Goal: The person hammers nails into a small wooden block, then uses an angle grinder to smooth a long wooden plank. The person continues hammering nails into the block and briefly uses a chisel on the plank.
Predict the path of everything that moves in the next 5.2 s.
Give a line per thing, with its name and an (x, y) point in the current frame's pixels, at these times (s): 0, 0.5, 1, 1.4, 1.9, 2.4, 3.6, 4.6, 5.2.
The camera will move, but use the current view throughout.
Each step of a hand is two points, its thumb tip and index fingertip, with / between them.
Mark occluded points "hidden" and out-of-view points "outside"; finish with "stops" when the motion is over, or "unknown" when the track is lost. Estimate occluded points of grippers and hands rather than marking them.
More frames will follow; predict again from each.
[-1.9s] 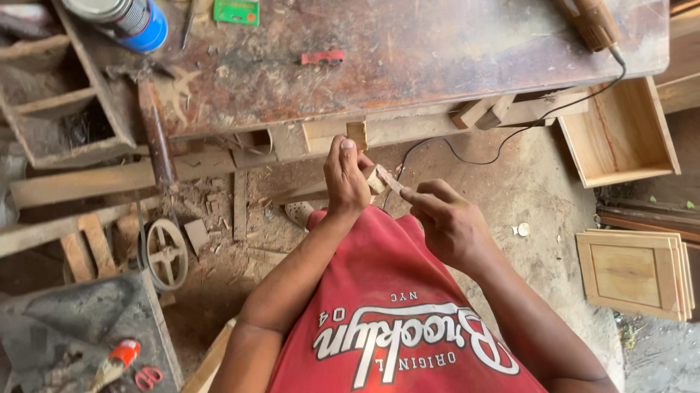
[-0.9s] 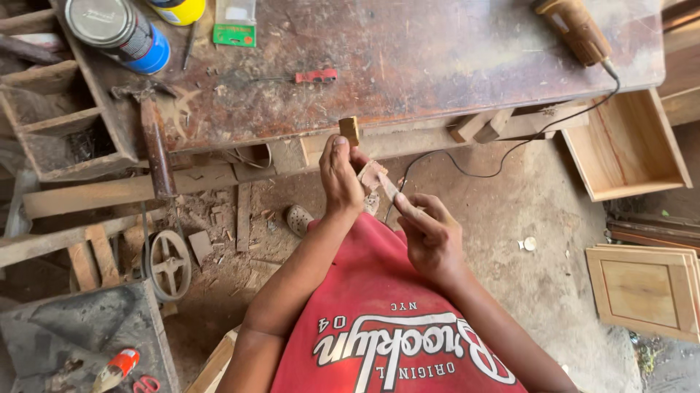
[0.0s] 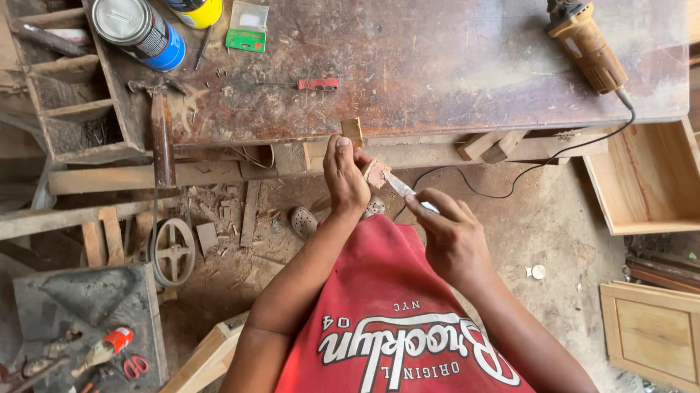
small square wooden block: (351, 131) (352, 134) (301, 150) (233, 192) (200, 206) (207, 183) (579, 225) (612, 189) (635, 184)
long tapered wooden leg: (375, 175) (376, 173) (329, 186) (255, 222) (197, 227) (195, 211) (415, 165) (581, 175) (601, 179)
narrow metal putty knife: (408, 193) (416, 189) (398, 147) outside outside hidden hidden outside outside
left hand: (341, 137)/(355, 150) (342, 139)/(355, 153) (290, 159)/(304, 171) (222, 198)/(246, 206) (189, 211)/(210, 213) (194, 191)/(219, 193) (346, 70)/(426, 117) (572, 145)/(594, 146) (593, 171)/(626, 134)
right hand: (425, 219)/(407, 199) (442, 211)/(422, 193) (419, 164)/(409, 149) outside outside (221, 157)/(218, 156) (609, 255)/(597, 227) (564, 226)/(612, 213) (593, 214)/(638, 201)

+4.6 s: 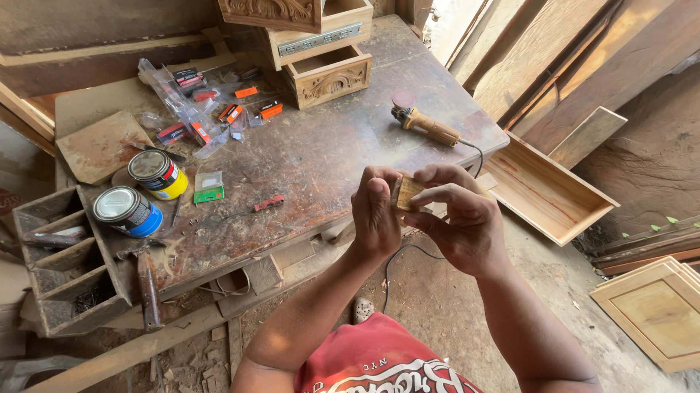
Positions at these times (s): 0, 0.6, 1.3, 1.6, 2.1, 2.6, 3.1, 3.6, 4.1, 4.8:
small square wooden block: (409, 194) (420, 188) (402, 180) (394, 174) (306, 188) outside (210, 381) (293, 319) (310, 280) (309, 271)
long tapered wooden leg: (396, 196) (405, 195) (389, 188) (382, 181) (307, 274) (252, 343) outside (285, 325) (319, 298) (308, 291)
claw hammer with wooden handle: (148, 284) (148, 284) (148, 284) (148, 284) (148, 284) (148, 284) (39, 352) (316, 258) (378, 292) (348, 276)
left hand: (372, 184)/(398, 183) (388, 190)/(408, 171) (370, 181)/(384, 159) (368, 181)/(373, 147) (319, 215)/(302, 193) outside (219, 392)/(220, 381) (298, 328)/(282, 304) (314, 293)/(290, 269) (248, 328)/(248, 319)
right hand: (406, 223)/(413, 204) (421, 212)/(425, 194) (403, 203)/(409, 191) (396, 199)/(400, 188) (341, 216)/(337, 186) (207, 302)/(201, 299) (152, 345)/(173, 318) (349, 292)/(347, 286) (401, 337)/(400, 327) (380, 303)/(379, 292)

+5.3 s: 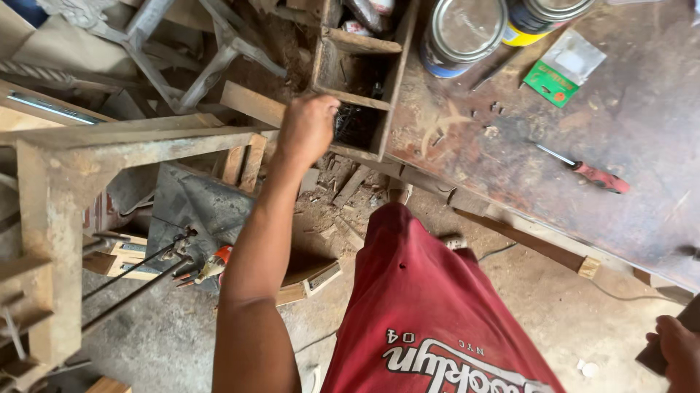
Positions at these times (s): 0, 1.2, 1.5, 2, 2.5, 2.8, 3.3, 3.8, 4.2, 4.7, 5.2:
claw hammer with wooden handle: (678, 333) (636, 321) (626, 318) (612, 316) (619, 326) (617, 322) (616, 318) (611, 316) (595, 323) (639, 310) (647, 392)
small metal nails: hidden hidden hidden hidden (356, 123) (336, 104) (340, 110) (344, 116) (347, 121) (465, 193) (581, 264)
left hand: (331, 105)/(336, 105) (335, 127)/(336, 136) (352, 115)/(349, 114) (362, 122)/(364, 120) (347, 118)/(353, 116) (337, 109)/(340, 102) (348, 122)/(346, 125) (343, 122)/(344, 132) (339, 127)/(343, 128) (476, 178)/(481, 177) (564, 266)/(572, 265)
right hand: (655, 301)/(666, 311) (638, 277)/(643, 285) (630, 272)/(629, 281) (620, 269)/(621, 280) (615, 286)/(619, 293) (612, 290)/(617, 296) (607, 284)/(616, 287) (604, 285)/(616, 286) (591, 289)/(604, 288) (594, 318)/(607, 317) (574, 376)/(584, 369)

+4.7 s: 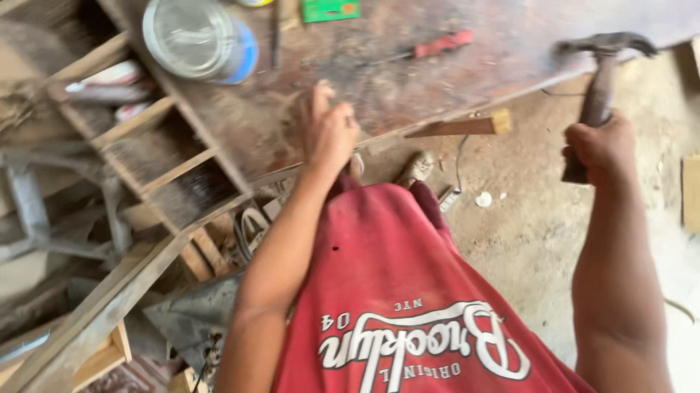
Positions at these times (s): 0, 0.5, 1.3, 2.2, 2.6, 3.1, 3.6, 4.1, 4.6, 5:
small square wooden block: (501, 121) (501, 121) (501, 118) (509, 120) (515, 120) stops
long tapered wooden leg: (454, 128) (454, 128) (454, 128) (454, 128) (469, 125) hidden hidden hidden hidden hidden
claw hammer with wooden handle: (596, 100) (608, 174) (578, 162) (541, 160) stops
small metal nails: (345, 143) (501, 110) hidden hidden hidden hidden (522, 110) stops
left hand: (345, 119)/(346, 116) (488, 124)/(493, 119) (506, 115)/(512, 109) (495, 118)/(498, 117) (510, 111)/(503, 112) (512, 113)/(515, 108) (520, 117)/(519, 112) (520, 116)/(517, 113) (520, 121)/(526, 116) (517, 122)/(522, 115)
right hand: (572, 133)/(586, 121) (588, 201)/(596, 186) (569, 202)/(582, 170) (540, 197)/(548, 171) (540, 198)/(550, 171) stops

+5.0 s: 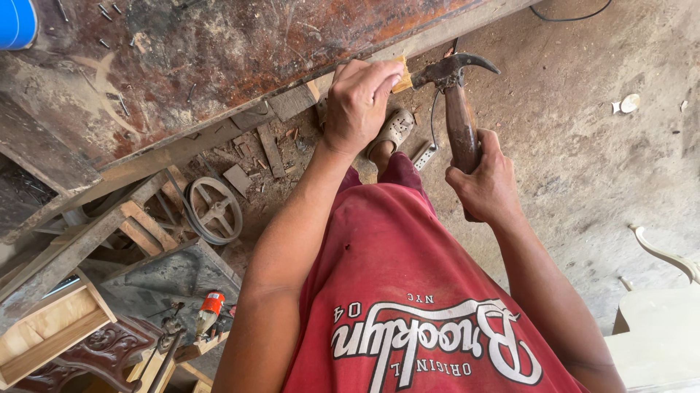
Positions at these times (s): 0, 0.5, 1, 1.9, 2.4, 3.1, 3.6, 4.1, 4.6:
small square wooden block: (402, 75) (408, 77) (404, 76) (398, 76) (402, 71) (396, 67) (394, 61) stops
claw hammer with wooden handle: (459, 127) (475, 123) (468, 132) (459, 136) (432, 141) (427, 140) (479, 127) (455, 139) (450, 125)
left hand: (399, 75)/(400, 67) (401, 72)/(401, 42) (393, 78)/(397, 45) (408, 95)/(396, 67) (404, 88)/(398, 63) (405, 82)/(405, 68) (404, 80)/(404, 68) (401, 84)/(401, 75) (400, 82)/(403, 67)
right hand: (454, 172)/(473, 139) (477, 170)/(505, 108) (480, 182)/(505, 112) (458, 183)/(486, 120) (433, 183)/(457, 123) (425, 181)/(451, 124) (469, 166)/(505, 117) (456, 172)/(484, 110) (459, 172)/(484, 110)

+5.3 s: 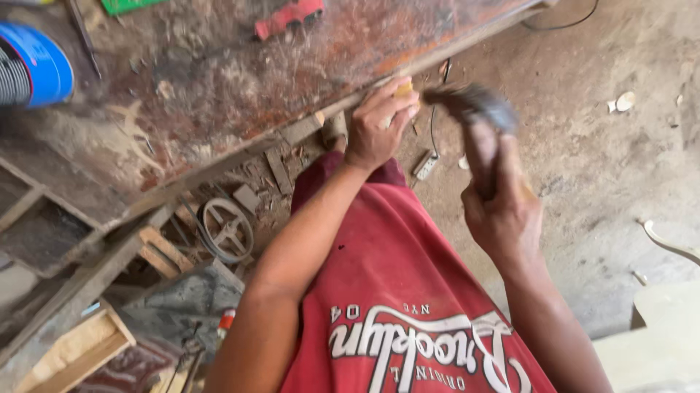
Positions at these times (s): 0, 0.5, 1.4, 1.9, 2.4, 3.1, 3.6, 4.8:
small square wooden block: (405, 90) (409, 91) (409, 99) (405, 94) (408, 97) (427, 112) (418, 71) (409, 53)
long tapered wooden leg: hidden hidden hidden hidden hidden (407, 118) (402, 107) (402, 94)
claw hammer with wooden handle: (481, 151) (482, 149) (469, 144) (473, 164) (478, 135) (508, 164) (567, 79) (487, 51)
left hand: (412, 104)/(412, 93) (417, 107)/(405, 71) (417, 102)/(405, 67) (410, 109)/(400, 75) (415, 101)/(402, 68) (423, 123)/(402, 103) (415, 113)/(385, 98) (417, 112)/(403, 126)
right hand: (474, 180)/(506, 128) (475, 176)/(513, 129) (481, 172)/(480, 124) (475, 171)/(480, 135) (479, 157)/(495, 123) (492, 190)/(518, 166) (550, 113)/(581, 76) (510, 64)/(461, 44)

